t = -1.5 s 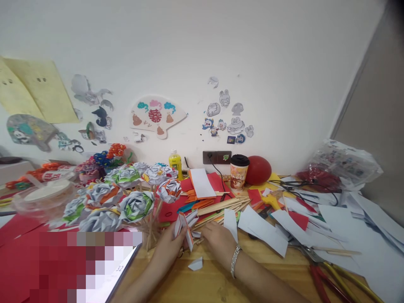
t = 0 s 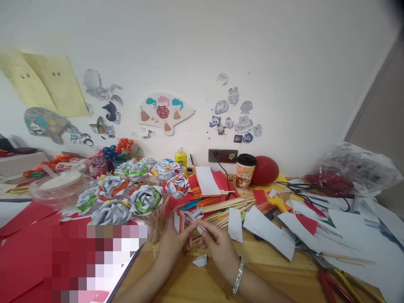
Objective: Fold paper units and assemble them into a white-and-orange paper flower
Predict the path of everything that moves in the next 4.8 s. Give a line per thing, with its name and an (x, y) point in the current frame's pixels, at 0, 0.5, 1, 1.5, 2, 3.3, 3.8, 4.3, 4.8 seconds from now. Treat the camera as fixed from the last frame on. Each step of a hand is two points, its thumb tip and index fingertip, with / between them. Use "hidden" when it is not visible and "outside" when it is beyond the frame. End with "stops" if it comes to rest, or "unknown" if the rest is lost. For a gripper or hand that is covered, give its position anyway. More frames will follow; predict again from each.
bundle of folded white paper units: (184, 224) (184, 226) (180, 221) (182, 225) (184, 228) (189, 239) (189, 240) (187, 242) (194, 267)
left hand: (198, 220)/(192, 217) (196, 221)/(194, 218) (189, 213)/(186, 219) (195, 219)/(195, 221) (184, 213)/(194, 227) (191, 218)/(200, 216) (188, 215)/(196, 212) (200, 224)/(203, 218) (219, 265)/(223, 270)
right hand: (201, 230)/(195, 221) (205, 233)/(195, 222) (207, 228)/(204, 214) (205, 228)/(198, 229) (207, 223)/(206, 228) (195, 241)/(191, 243) (189, 249)/(190, 238) (196, 252)/(193, 248) (195, 242)/(186, 239)

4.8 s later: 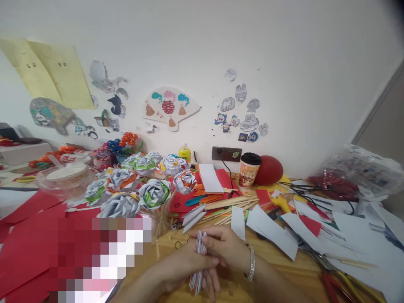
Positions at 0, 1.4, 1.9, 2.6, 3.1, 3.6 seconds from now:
bundle of folded white paper units: (199, 262) (202, 247) (204, 240) (205, 245) (206, 243) (207, 249)
left hand: (224, 261)/(228, 265) (214, 236)/(214, 244) (210, 228)/(214, 242) (207, 226)/(213, 244) (213, 229)/(217, 244) (212, 230)/(213, 245)
right hand: (201, 237)/(190, 234) (206, 227)/(195, 226) (207, 223)/(200, 220) (208, 224)/(202, 211) stops

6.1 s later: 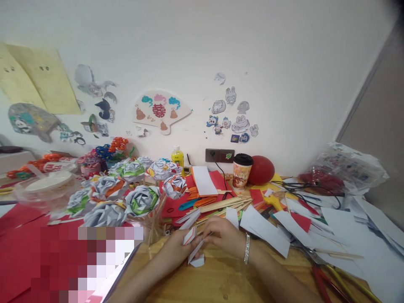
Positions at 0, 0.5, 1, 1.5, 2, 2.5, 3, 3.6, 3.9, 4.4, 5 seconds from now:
bundle of folded white paper units: (191, 241) (194, 238) (194, 238) (187, 228) (191, 233) (192, 233) (181, 226) (179, 225) (183, 226) stops
folded orange paper unit: (207, 201) (207, 201) (200, 199) (199, 223) (203, 232) (203, 234) (190, 231) (189, 230) (193, 232) (196, 232) (196, 234)
folded white paper unit: (189, 217) (189, 217) (189, 217) hidden hidden hidden (191, 218) (192, 216) (199, 215) (198, 215) (194, 218)
left hand: (205, 239)/(200, 250) (207, 243)/(198, 242) (206, 240)/(199, 240) (198, 222)/(196, 228) (205, 231)/(197, 236) (203, 227)/(199, 237) (189, 217)/(185, 238) (188, 216)/(183, 235) (193, 219)/(189, 233) (194, 219)/(193, 236) (194, 219)/(193, 235)
right hand: (202, 238)/(203, 242) (205, 213)/(200, 211) (203, 200)/(202, 203) (202, 223)/(197, 223) (199, 225)/(199, 224) (200, 224)/(196, 228) (196, 219)/(191, 219) (198, 215)/(198, 219) (203, 218)/(199, 221) (207, 222)/(197, 209) (205, 228)/(194, 215)

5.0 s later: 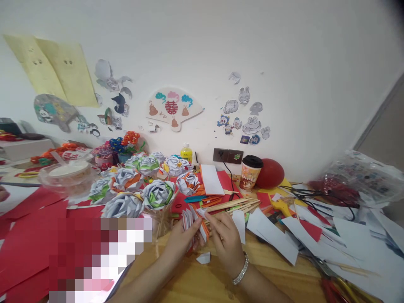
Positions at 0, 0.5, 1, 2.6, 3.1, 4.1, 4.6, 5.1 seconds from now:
bundle of folded white paper units: (194, 225) (198, 226) (200, 231) (195, 226) (199, 233) (200, 242) (199, 239) (200, 239)
left hand: (203, 216)/(201, 232) (207, 221)/(202, 231) (209, 223)/(207, 231) (205, 218)/(203, 230) (209, 227)/(206, 235) (204, 219)/(211, 226) (202, 219)/(208, 230) (203, 222)/(206, 238)
right hand: (214, 226)/(203, 212) (208, 222)/(200, 213) (206, 222)/(200, 218) (199, 251)/(197, 211) (203, 251)/(203, 209) (203, 226)/(204, 228) (203, 227)/(202, 229) (203, 227)/(198, 222)

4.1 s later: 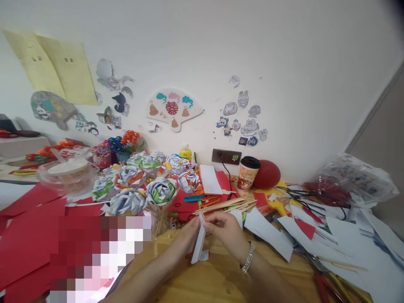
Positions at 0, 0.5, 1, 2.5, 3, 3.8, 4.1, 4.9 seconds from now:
bundle of folded white paper units: (199, 239) (198, 236) (199, 236) (204, 237) (204, 239) (206, 238) (210, 234) (208, 229)
left hand: (204, 216)/(209, 223) (202, 217)/(207, 228) (202, 220)/(205, 235) (213, 235)/(209, 249) (214, 234)/(218, 241) (215, 237)/(214, 247) (212, 231)/(213, 243) (210, 226)/(212, 237)
right hand: (202, 223)/(203, 225) (202, 224)/(201, 226) (202, 224)/(198, 220) (212, 219)/(206, 219) (210, 221)/(200, 217) (209, 217)/(202, 210) (213, 212)/(206, 205) (212, 212)/(208, 217)

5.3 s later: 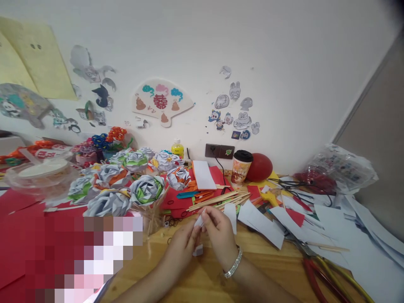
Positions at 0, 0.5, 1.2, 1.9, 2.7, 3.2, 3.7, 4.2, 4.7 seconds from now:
bundle of folded white paper units: (198, 225) (199, 220) (200, 223) (203, 224) (205, 227) stops
wide white paper offcut: (261, 223) (261, 223) (261, 223) (261, 223) (261, 223) (261, 223) (261, 223) (251, 214) (245, 201)
left hand: (203, 225)/(205, 235) (203, 223)/(204, 231) (200, 226)/(202, 233) (201, 229)/(201, 243) (202, 230)/(204, 243) (202, 232)/(205, 244) (202, 234)/(207, 244) (202, 234)/(206, 244) (201, 231)/(205, 241)
right hand: (202, 211)/(199, 218) (199, 210)/(197, 216) (237, 191)/(239, 188) (235, 194)/(236, 191) (235, 194)/(237, 193) (234, 198)/(236, 195) (228, 199)/(229, 194) (236, 190)/(239, 189) (232, 169)/(231, 174)

